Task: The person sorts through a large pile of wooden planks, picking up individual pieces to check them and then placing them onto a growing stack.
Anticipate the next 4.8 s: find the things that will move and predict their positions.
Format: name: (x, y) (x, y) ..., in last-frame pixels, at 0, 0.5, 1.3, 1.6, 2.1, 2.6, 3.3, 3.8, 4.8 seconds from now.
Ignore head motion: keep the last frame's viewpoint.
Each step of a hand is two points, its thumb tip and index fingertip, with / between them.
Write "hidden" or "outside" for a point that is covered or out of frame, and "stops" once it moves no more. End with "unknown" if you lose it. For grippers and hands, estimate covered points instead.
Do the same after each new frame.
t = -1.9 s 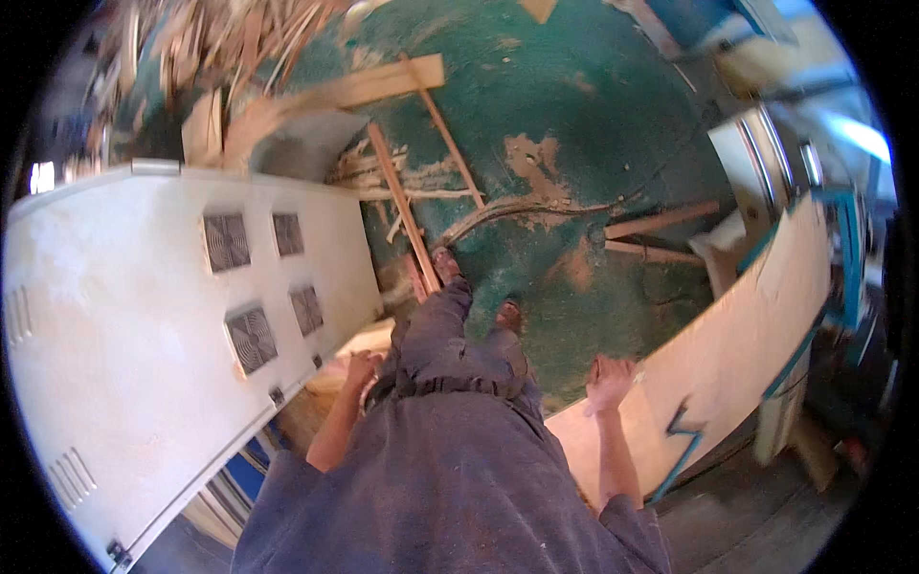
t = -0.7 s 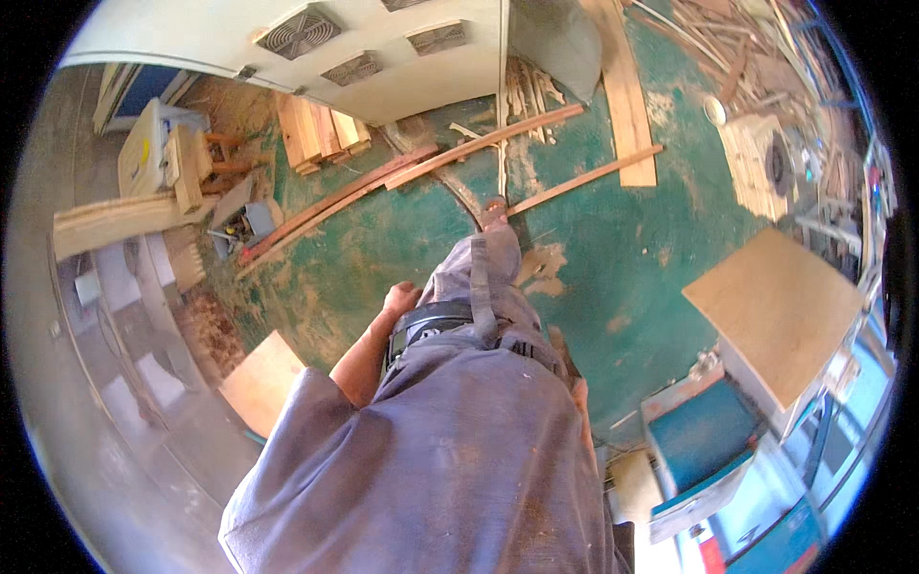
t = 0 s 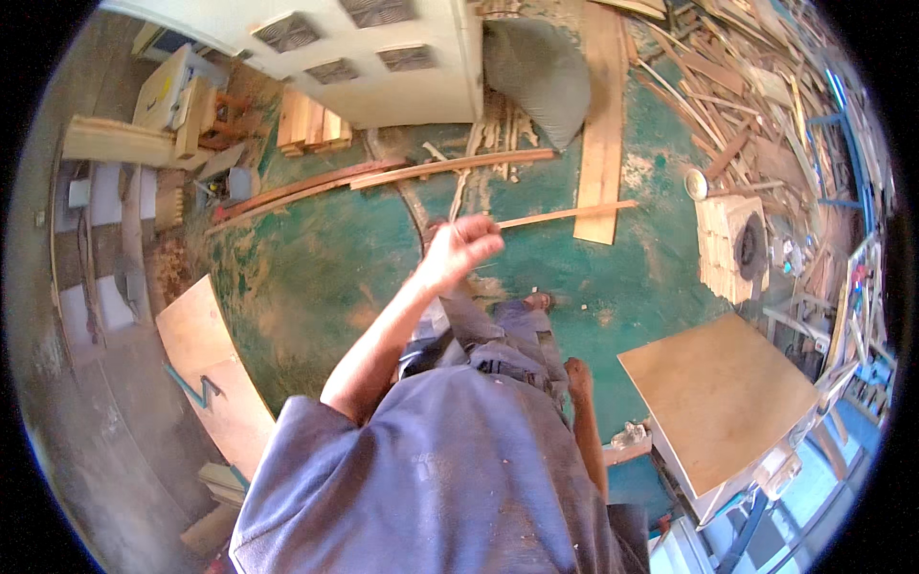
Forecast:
left hand: (501, 246)/(499, 237) (673, 543)/(669, 512) (851, 321)/(840, 353) (824, 147)/(823, 182) unknown
right hand: (566, 365)/(565, 365) (603, 385)/(602, 380) (585, 342)/(587, 343) (579, 317)/(580, 316) (578, 318)/(575, 319) (621, 310)/(618, 312) (657, 257)/(651, 259) (636, 255)/(628, 258) (658, 274)/(653, 279)

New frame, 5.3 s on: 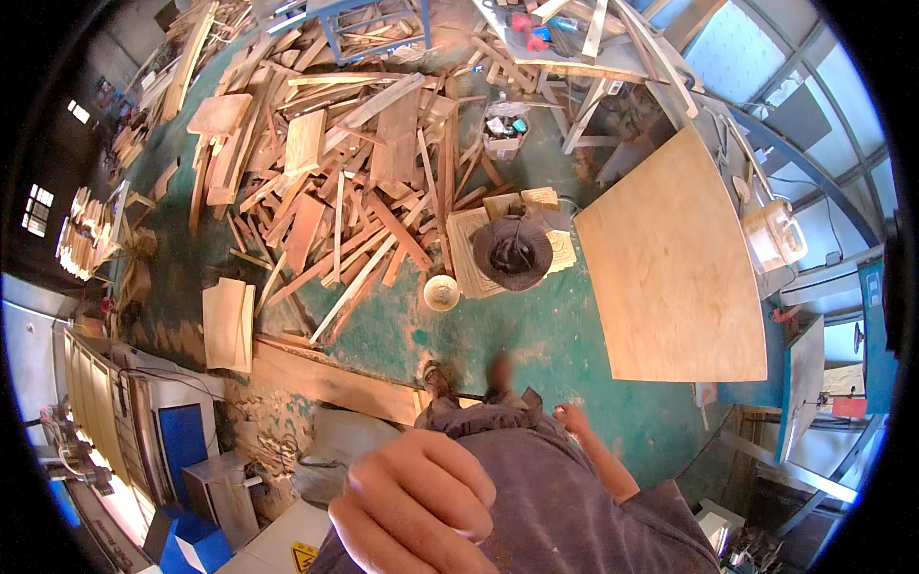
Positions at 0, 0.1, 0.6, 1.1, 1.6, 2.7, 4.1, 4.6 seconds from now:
left hand: outside (438, 571)/(428, 558) (510, 493)/(463, 495) (370, 359)/(393, 377) (238, 161)/(215, 147) outside (343, 50)/(342, 54) (376, 25)/(375, 30)
right hand: (555, 416)/(558, 410) (553, 414)/(556, 409) (552, 407)/(555, 399) (564, 371)/(564, 366) (492, 321)/(491, 322) (499, 169)/(501, 173) (457, 13)/(464, 10) (483, 3)/outside

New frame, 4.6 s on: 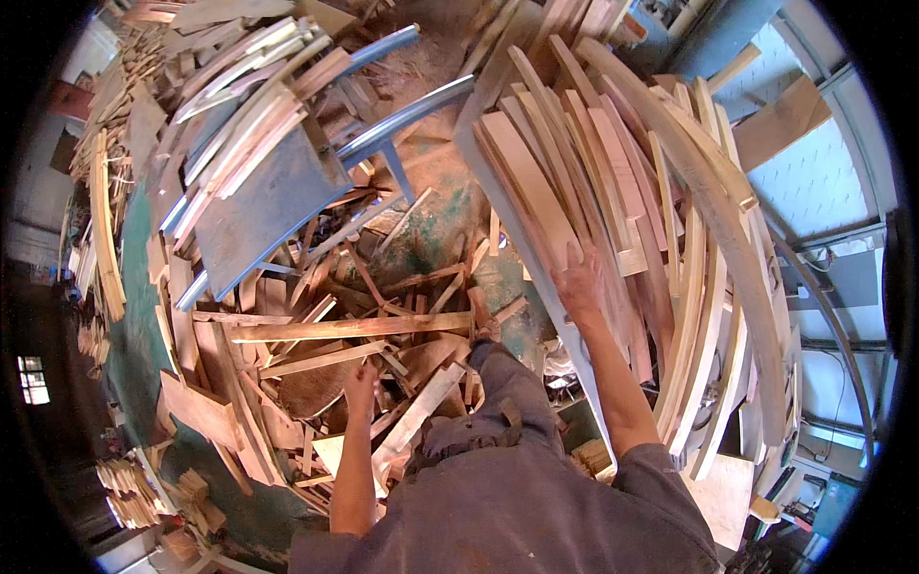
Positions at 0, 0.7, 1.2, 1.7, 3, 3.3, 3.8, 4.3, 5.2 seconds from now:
bundle of pale short planks: (258, 143) (258, 143) (258, 143) (258, 143) (250, 170) (254, 168) (254, 162) (263, 187) (267, 180)
left hand: (375, 367)/(376, 370) (392, 296)/(383, 287) (400, 216)/(397, 216) (268, 165)/(280, 198) (268, 186)/(269, 201) (267, 187)/(270, 199) (263, 189)/(269, 199) (238, 197)/(243, 202) (242, 188)/(257, 195)
right hand: (558, 273)/(573, 245) (540, 285)/(556, 259) (553, 291)/(570, 266) (551, 216)/(562, 194) (311, 160)/(283, 141) (310, 154)/(285, 141) (300, 153)/(276, 133) (508, 99)/(519, 83) (629, 215)/(668, 200)

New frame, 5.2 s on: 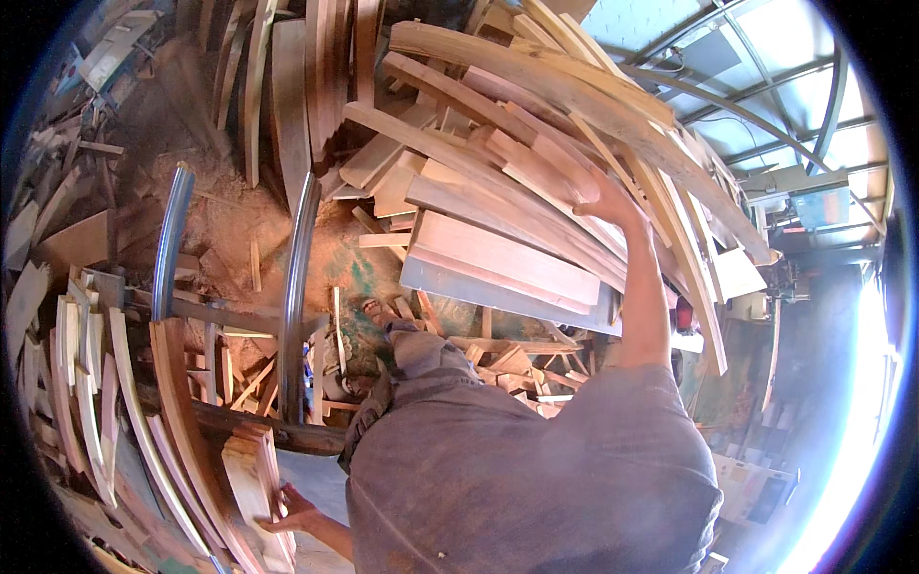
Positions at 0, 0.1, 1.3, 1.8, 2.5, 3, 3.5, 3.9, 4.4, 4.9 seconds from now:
bundle of wide pinkish planks: (505, 260) (505, 260) (505, 260) (472, 253) (476, 231) (493, 248) (504, 257) (482, 243) stops
left hand: (260, 522)/(261, 501) (262, 524)/(264, 501) (268, 413)/(263, 399) (305, 408)/(301, 397) (319, 428)/(314, 416) (309, 411)/(294, 394) (341, 388)/(334, 380) (334, 375)/(328, 366) stops
right hand: (580, 213)/(593, 166) (578, 213)/(590, 165) (576, 197)/(601, 164) (512, 280)/(515, 241) (519, 257)/(522, 212) (537, 282)/(540, 234) (535, 289)/(543, 245) (529, 282)/(528, 231) (526, 270)/(532, 230) (526, 262)/(528, 223)

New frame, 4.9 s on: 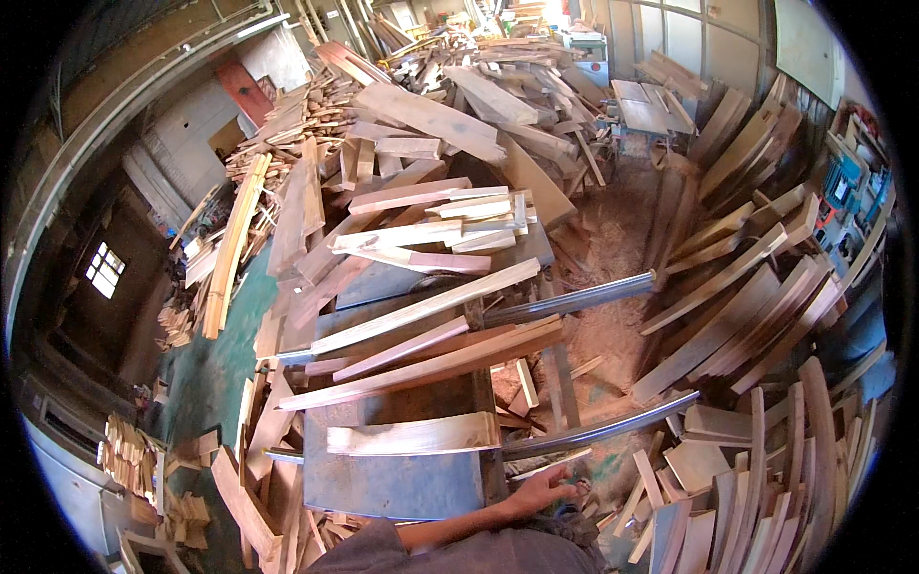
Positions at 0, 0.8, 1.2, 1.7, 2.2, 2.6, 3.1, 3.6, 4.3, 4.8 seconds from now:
bundle of wide pinkish planks: (698, 542) (545, 444) (425, 489) (423, 466) (447, 467) (482, 456) stops
short yellowish plank: (753, 565) (753, 565) (753, 565) (753, 565) (753, 565) (753, 565) (753, 568) outside (513, 484) (421, 481)
left hand: (577, 488)/(574, 474) (590, 483)/(598, 470) (448, 493)/(451, 488) (433, 478)/(442, 477) (422, 457)/(435, 455) (470, 467)/(477, 472) (553, 458)/(554, 457) (564, 474)/(566, 469) (535, 505)/(538, 486) (415, 486)/(424, 480)
right hand: outside/(712, 564) (595, 484)/(614, 450) (553, 504)/(539, 460) (538, 479)/(533, 463) (606, 520)/(613, 505) (729, 569)/(750, 562) outside outside (553, 520)/(546, 499) (502, 499)/(490, 472)

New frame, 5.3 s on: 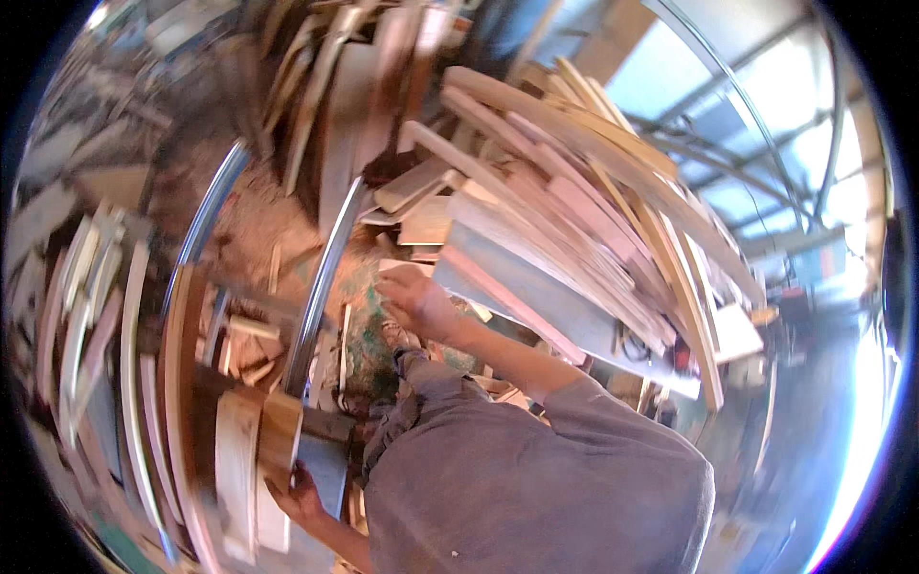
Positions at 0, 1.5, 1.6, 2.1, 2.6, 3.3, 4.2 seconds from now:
tan wooden plank: hidden (581, 195) (582, 201) (582, 167) (373, 282) (378, 307) (372, 330)
narrow pink plank: (587, 219) (587, 219) (587, 219) (587, 219) (561, 220) (514, 277) (509, 280)
long pale wooden strip: (546, 227) (546, 227) (546, 227) (546, 227) (546, 227) (546, 227) (555, 243)
left hand: (266, 475)/(274, 462) (313, 356)/(308, 354) (313, 354)/(308, 351) (337, 325)/(329, 315) (332, 276)/(341, 271) (309, 288)/(338, 285) (304, 309)/(332, 308)
right hand: (394, 304)/(388, 289) (586, 216)/(599, 204) (594, 225)/(603, 214) (600, 193)/(603, 185) (559, 230)/(563, 226) (541, 303)/(552, 289) (560, 290)/(578, 265)

